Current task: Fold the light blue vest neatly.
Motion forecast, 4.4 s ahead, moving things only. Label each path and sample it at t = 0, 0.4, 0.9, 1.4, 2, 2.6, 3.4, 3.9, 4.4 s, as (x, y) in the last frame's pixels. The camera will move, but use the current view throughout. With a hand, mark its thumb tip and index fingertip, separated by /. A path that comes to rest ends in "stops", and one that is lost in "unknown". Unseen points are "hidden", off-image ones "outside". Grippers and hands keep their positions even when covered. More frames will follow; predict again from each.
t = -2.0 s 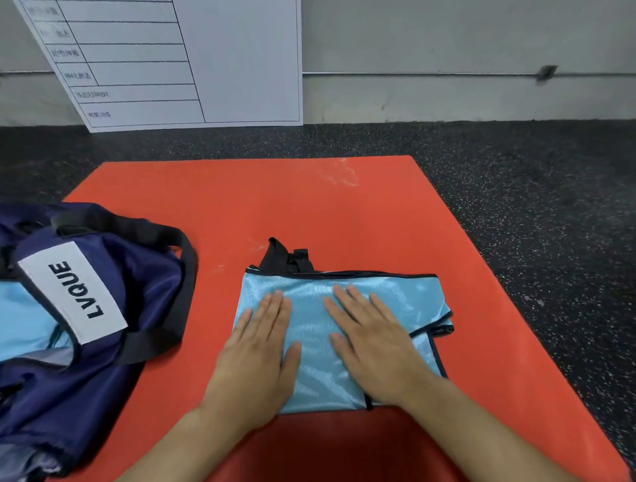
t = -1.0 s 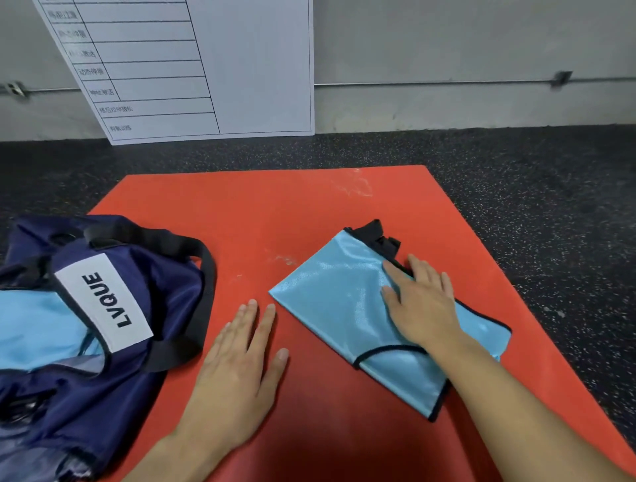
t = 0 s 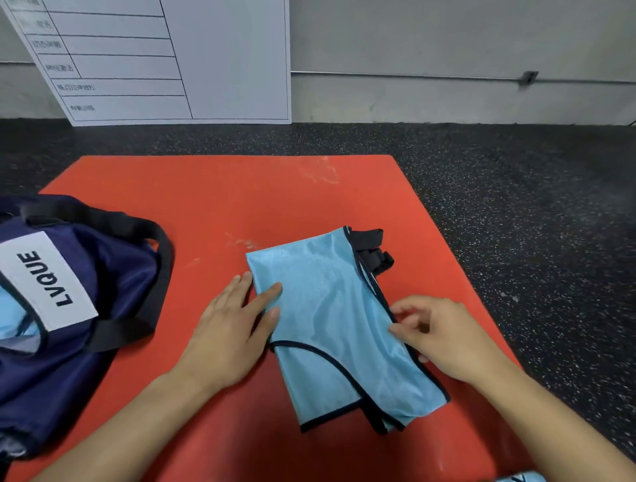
light blue vest with black trim: (336, 323) (327, 338) (320, 345) (318, 343) (303, 326) (298, 332) (299, 317) (295, 360) (294, 349)
left hand: (273, 312)/(277, 283) (289, 419)/(306, 369) (263, 436)/(286, 403) (269, 428)/(275, 418) (236, 358)/(239, 369) (254, 379)/(270, 386) (255, 346)/(261, 323) (243, 400)/(251, 365) (235, 379)/(242, 330)
right hand: (390, 328)/(388, 314) (387, 361)/(381, 335) (383, 457)/(360, 416) (360, 421)/(360, 421) (323, 328)/(328, 333) (358, 373)/(336, 382) (335, 325)/(327, 299) (341, 354)/(326, 323) (330, 317)/(323, 271)

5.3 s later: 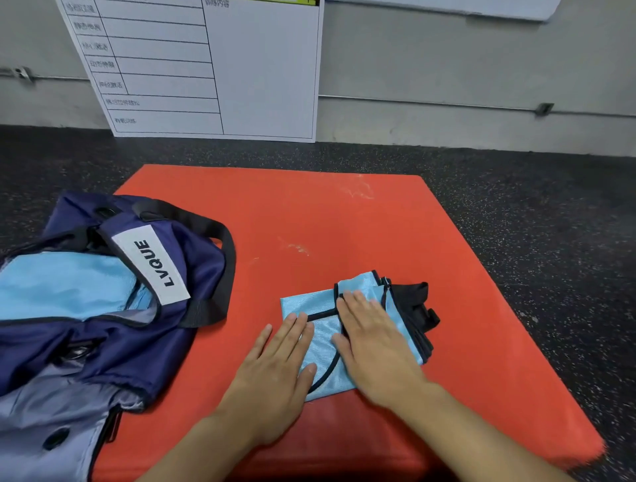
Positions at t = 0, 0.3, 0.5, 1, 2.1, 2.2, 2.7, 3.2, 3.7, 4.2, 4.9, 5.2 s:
light blue vest with black trim: (343, 333) (343, 333) (343, 333) (354, 339) (366, 308) (364, 308) (366, 313) (368, 304) (359, 313) (359, 318) (350, 322) (347, 323)
left hand: (309, 361)/(307, 327) (311, 360)/(307, 324) (305, 335)/(296, 295) (310, 328)/(314, 298) (331, 362)/(340, 335) (336, 362)/(348, 338) (337, 358)/(341, 347) (336, 340)/(338, 287) (329, 325)/(320, 285) (316, 326)/(308, 277) (332, 336)/(346, 326) (320, 325)/(332, 324)
right hand: (336, 329)/(342, 303) (336, 316)/(347, 283) (341, 348)/(345, 323) (406, 367)/(411, 363) (370, 366)/(358, 331) (368, 370)/(354, 334) (399, 381)/(391, 355) (407, 337)/(405, 340) (416, 337)/(402, 352) (405, 320)/(396, 305) (377, 325)/(364, 308) (384, 323)/(372, 316)

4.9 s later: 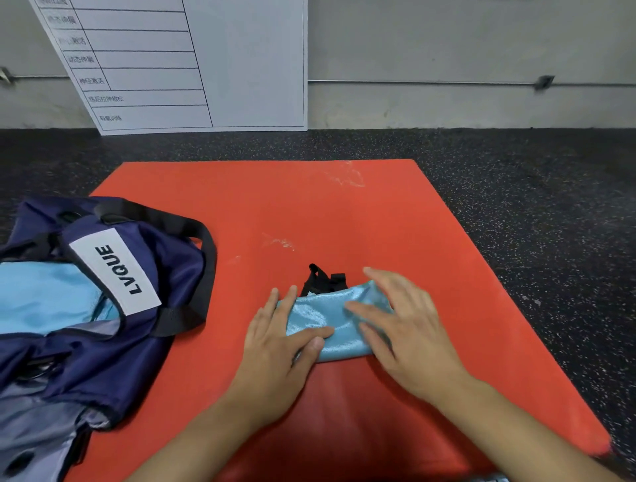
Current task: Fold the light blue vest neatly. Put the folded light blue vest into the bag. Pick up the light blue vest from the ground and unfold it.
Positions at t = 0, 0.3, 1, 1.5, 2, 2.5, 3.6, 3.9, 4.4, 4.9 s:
light blue vest with black trim: (336, 321) (333, 323) (327, 301) (260, 306) outside (21, 288) (47, 304) (47, 308) (19, 299) (19, 299)
left hand: (316, 339)/(331, 325) (301, 327)/(317, 324) (296, 332)/(302, 292) (223, 355)/(224, 303) outside outside (11, 287)/(38, 258) (22, 291)/(36, 264) outside/(9, 156) (631, 305)/(592, 191)
right hand: (364, 324)/(350, 306) (372, 321)/(360, 313) (367, 316)/(355, 283) (315, 320)/(291, 283) (37, 257)/outside (58, 291)/(48, 255) (46, 299)/(49, 258) (43, 304)/(54, 262) (94, 238)/(118, 176) outside

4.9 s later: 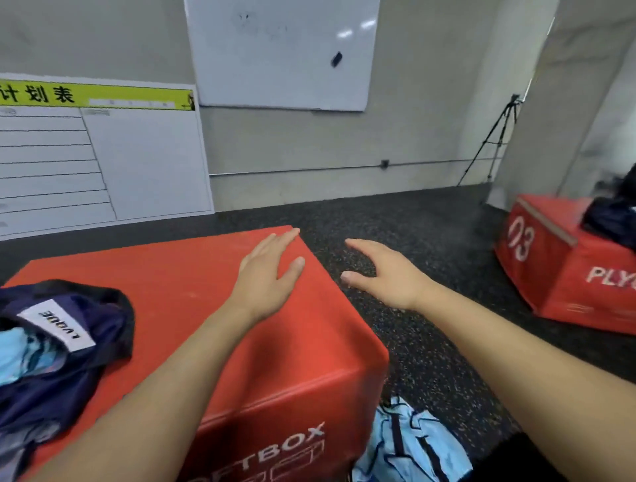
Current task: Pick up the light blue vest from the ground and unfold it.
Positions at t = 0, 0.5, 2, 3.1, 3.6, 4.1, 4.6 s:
light blue vest with black trim: (409, 445) (409, 445) outside (462, 415) (457, 337) (303, 227) (171, 202)
left hand: (301, 259)/(297, 228) (429, 336)/(423, 306) (458, 479)/(450, 467) (465, 357)/(478, 337) (437, 231)/(458, 202) (208, 53)/(226, 14) (87, 81)/(87, 47)
right hand: (343, 274)/(347, 240) (484, 358)/(480, 324) (518, 476)/(508, 449) (502, 389)/(489, 353) (465, 313)/(451, 286) (345, 131)/(331, 121) (215, 66)/(185, 38)

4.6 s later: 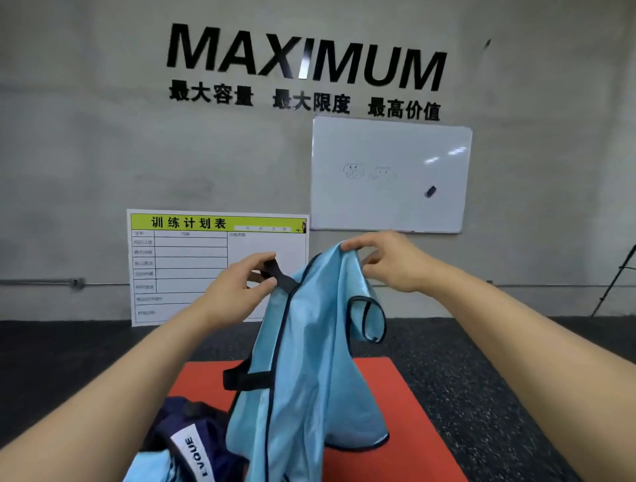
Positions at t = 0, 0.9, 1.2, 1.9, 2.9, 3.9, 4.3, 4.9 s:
light blue vest with black trim: (308, 368) (375, 356) (388, 364) (345, 337) (357, 343) (361, 341) (360, 340) (382, 349)
left hand: (272, 277)/(276, 253) (357, 293)/(371, 278) (366, 271)/(384, 262) (345, 229)/(362, 203) (356, 232)/(366, 210) (349, 265)/(352, 248) (317, 299)/(327, 290) (270, 260)/(276, 261)
right hand: (361, 267)/(340, 247) (365, 254)/(365, 238) (381, 261)/(374, 249) (366, 251)/(368, 226) (373, 232)/(372, 217) (397, 209)/(382, 210) (436, 198)/(419, 199) (471, 202)/(454, 203)

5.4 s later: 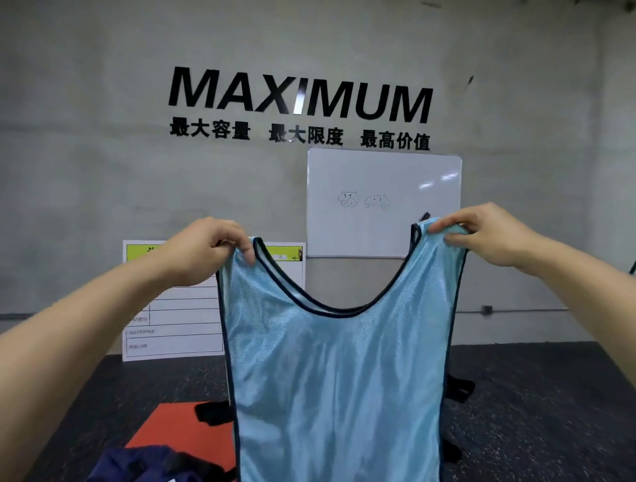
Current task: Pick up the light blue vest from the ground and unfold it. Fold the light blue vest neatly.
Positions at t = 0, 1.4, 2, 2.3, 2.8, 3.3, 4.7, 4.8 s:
light blue vest with black trim: (338, 393) outside outside outside outside stops
left hand: (221, 248)/(251, 261) (220, 339)/(261, 338) (251, 420)/(273, 416) (270, 412)/(276, 393) (293, 463)/(282, 449) outside outside outside
right hand: (445, 238)/(430, 233) (446, 341)/(417, 332) (390, 412)/(370, 412) (367, 407)/(355, 387) (345, 461)/(351, 444) outside/(362, 470) outside outside

